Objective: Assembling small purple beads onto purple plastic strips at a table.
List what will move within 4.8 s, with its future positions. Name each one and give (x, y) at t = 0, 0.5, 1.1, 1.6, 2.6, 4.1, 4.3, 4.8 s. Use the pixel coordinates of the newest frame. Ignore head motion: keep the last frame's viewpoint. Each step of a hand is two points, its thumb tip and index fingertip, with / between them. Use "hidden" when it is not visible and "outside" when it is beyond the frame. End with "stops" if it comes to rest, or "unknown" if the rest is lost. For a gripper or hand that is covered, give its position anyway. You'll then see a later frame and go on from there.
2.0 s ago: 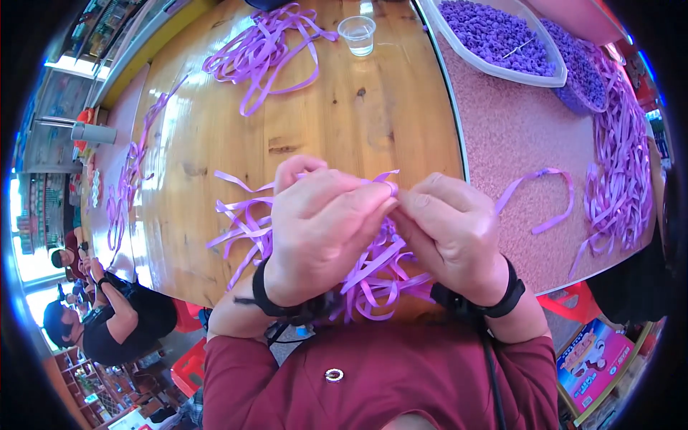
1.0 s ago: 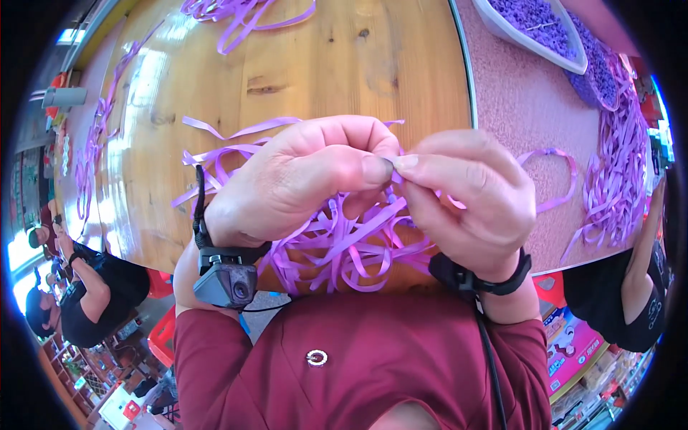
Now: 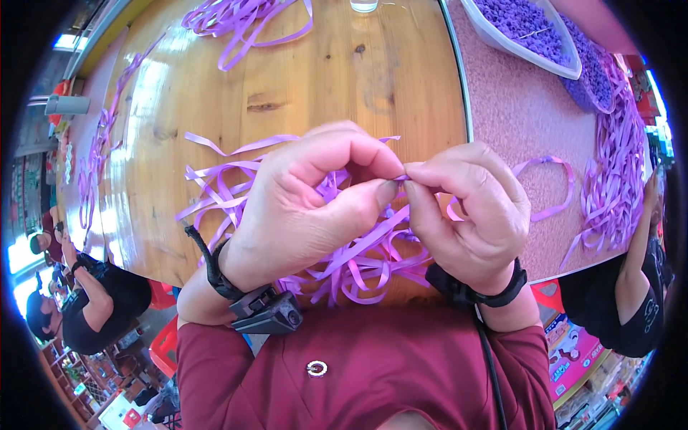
purple ribbon with bead clasps: (531, 162) (529, 159) (527, 161) (516, 163) (547, 179) (462, 308) (429, 318) (491, 337)
left hand: (384, 192)/(385, 175) (390, 180)/(394, 165) (389, 182)/(397, 168) (371, 182)/(379, 173) (362, 200)/(390, 169) (253, 317)/(257, 308) (195, 316)/(196, 307) (398, 318)/(393, 305)
right hand: (417, 178)/(424, 169) (424, 177)/(432, 171) (422, 181)/(430, 175) (401, 197)/(411, 183) (401, 196)/(404, 189) (660, 252)/(654, 247) (661, 244)/(655, 240) (390, 346)/(377, 290)

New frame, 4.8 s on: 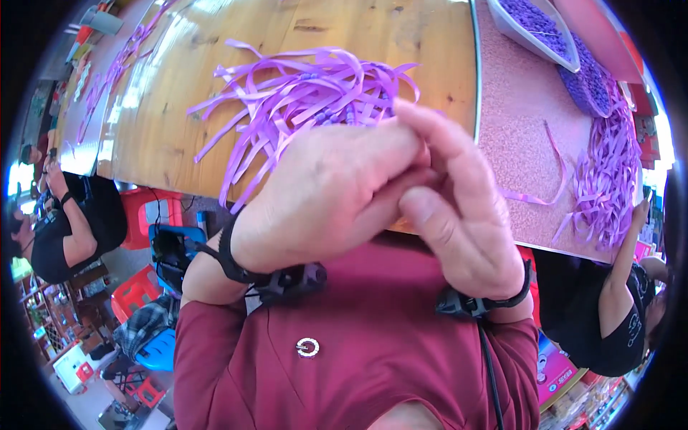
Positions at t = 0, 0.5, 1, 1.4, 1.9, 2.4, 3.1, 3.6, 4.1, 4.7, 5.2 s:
purple ribbon with bead clasps: (514, 196) (533, 198) (536, 189) (530, 193) (541, 203) (559, 201) (561, 199) (555, 199) (545, 195) (537, 192) (530, 201)
left hand: (414, 186)/(411, 169) (388, 174)/(377, 161) (388, 172)/(393, 142) (375, 165)/(377, 161) (402, 170)/(398, 172) (426, 179)/(424, 174) (430, 182)/(440, 174) (430, 179)/(439, 174) (413, 181)/(421, 175) (404, 189)/(415, 181) (274, 181)/(280, 198)
right hand: (410, 199)/(409, 113) (405, 176)/(410, 154) (410, 169)/(418, 154) (391, 172)/(391, 158) (418, 171)/(416, 151) (448, 190)/(452, 176) (457, 181)/(469, 173) (457, 186)/(470, 177) (443, 196)/(452, 183) (445, 213)/(455, 205) (451, 223)/(458, 204)

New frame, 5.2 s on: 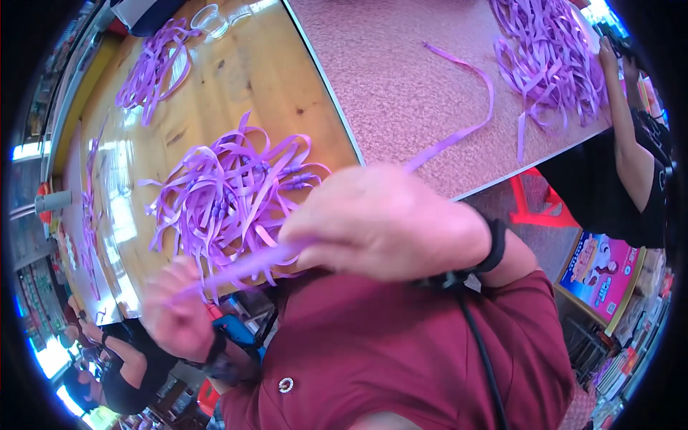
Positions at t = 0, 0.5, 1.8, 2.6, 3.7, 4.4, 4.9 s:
purple ribbon with bead clasps: (419, 160) (353, 200) (207, 211) (215, 204) (223, 228) (241, 181) (250, 182)
left hand: (176, 304)/(188, 309) (292, 220)/(274, 155) (119, 290)/(122, 280) (101, 299)/(108, 289) (171, 210)/(179, 152) (231, 146)/(219, 132) (235, 149)/(221, 134)
right hand: (314, 258)/(305, 240) (380, 189)/(367, 188) (565, 60)/(564, 78) (564, 59)/(568, 77) (244, 157)/(220, 136) (254, 133)/(237, 118) (252, 144)/(236, 123)

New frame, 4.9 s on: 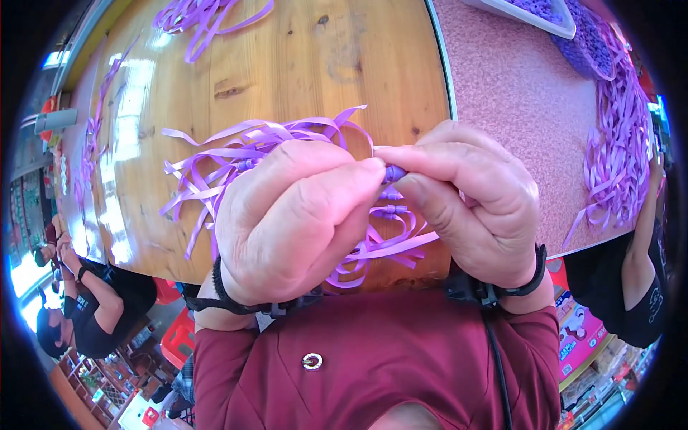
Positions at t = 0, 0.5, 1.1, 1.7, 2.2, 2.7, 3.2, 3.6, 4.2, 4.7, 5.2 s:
purple ribbon with bead clasps: (396, 248) (392, 247) (402, 250) (393, 259) (393, 256) (400, 261) (401, 253) (401, 257) (401, 257) (404, 265) (399, 258)
left hand: (365, 178)/(373, 165) (367, 185)/(368, 173) (383, 199)/(392, 193) (379, 186)/(382, 164) (383, 192)/(389, 180) (397, 204)/(398, 180) (395, 199)/(395, 175) (399, 198)/(405, 186) (394, 215)/(396, 196) (392, 203)/(399, 173) (387, 184)/(393, 161)
right hand: (402, 191)/(389, 150) (401, 188)/(385, 164) (404, 196)/(399, 185) (418, 165)/(404, 173) (397, 180)/(404, 183) (422, 164)/(409, 177) (406, 171)/(418, 184) (410, 169)/(412, 186) (406, 196)/(410, 196) (433, 147)/(403, 177) (412, 162)/(414, 178)

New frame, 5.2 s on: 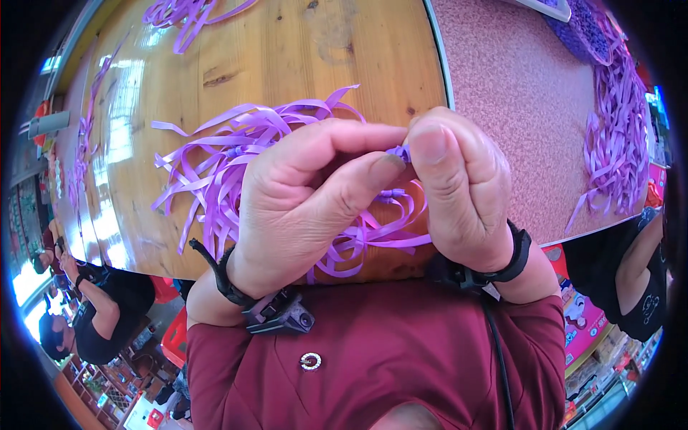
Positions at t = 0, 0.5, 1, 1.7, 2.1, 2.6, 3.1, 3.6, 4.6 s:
left hand: (384, 160)/(390, 137) (387, 174)/(385, 155) (382, 167)/(382, 149) (387, 169)/(383, 140) (383, 171)/(377, 137) (394, 187)/(396, 153) (395, 179)/(404, 147) (382, 161)/(398, 134) unknown
right hand: (411, 134)/(413, 155) (407, 153)/(411, 165) (406, 148)/(392, 159) (411, 145)/(399, 146) (419, 150)/(401, 147) (405, 175)/(401, 166) (424, 146)/(383, 167) (419, 128)/(384, 169) (382, 133)/(382, 73)

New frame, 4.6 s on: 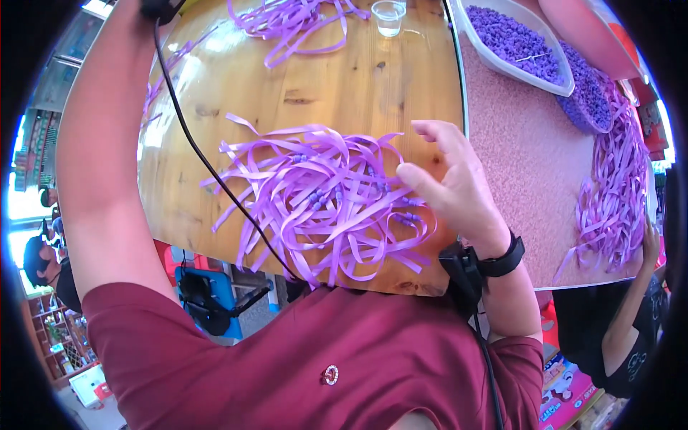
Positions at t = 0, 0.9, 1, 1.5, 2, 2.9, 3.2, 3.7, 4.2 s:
second purple ribbon with bead clasps: hidden (347, 94) (370, 97) (322, 144) (364, 132) (419, 127) (422, 168) (428, 162) (430, 134)
left hand: outside (307, 103)/(338, 109) (314, 103)/(349, 111) (169, 94)/(205, 79) (177, 144)/(199, 133) (344, 160)/(354, 148) (375, 23)/(371, 11) (391, 13)/(386, 8) (393, 117)/(392, 148)
right hand: (415, 168)/(422, 127) (390, 166)/(397, 128) (354, 187)/(356, 107) (402, 196)/(390, 182) (484, 156)/(483, 137) (389, 178)/(386, 162) (434, 132)/(430, 128) (448, 118)/(443, 116) (415, 146)/(417, 136)

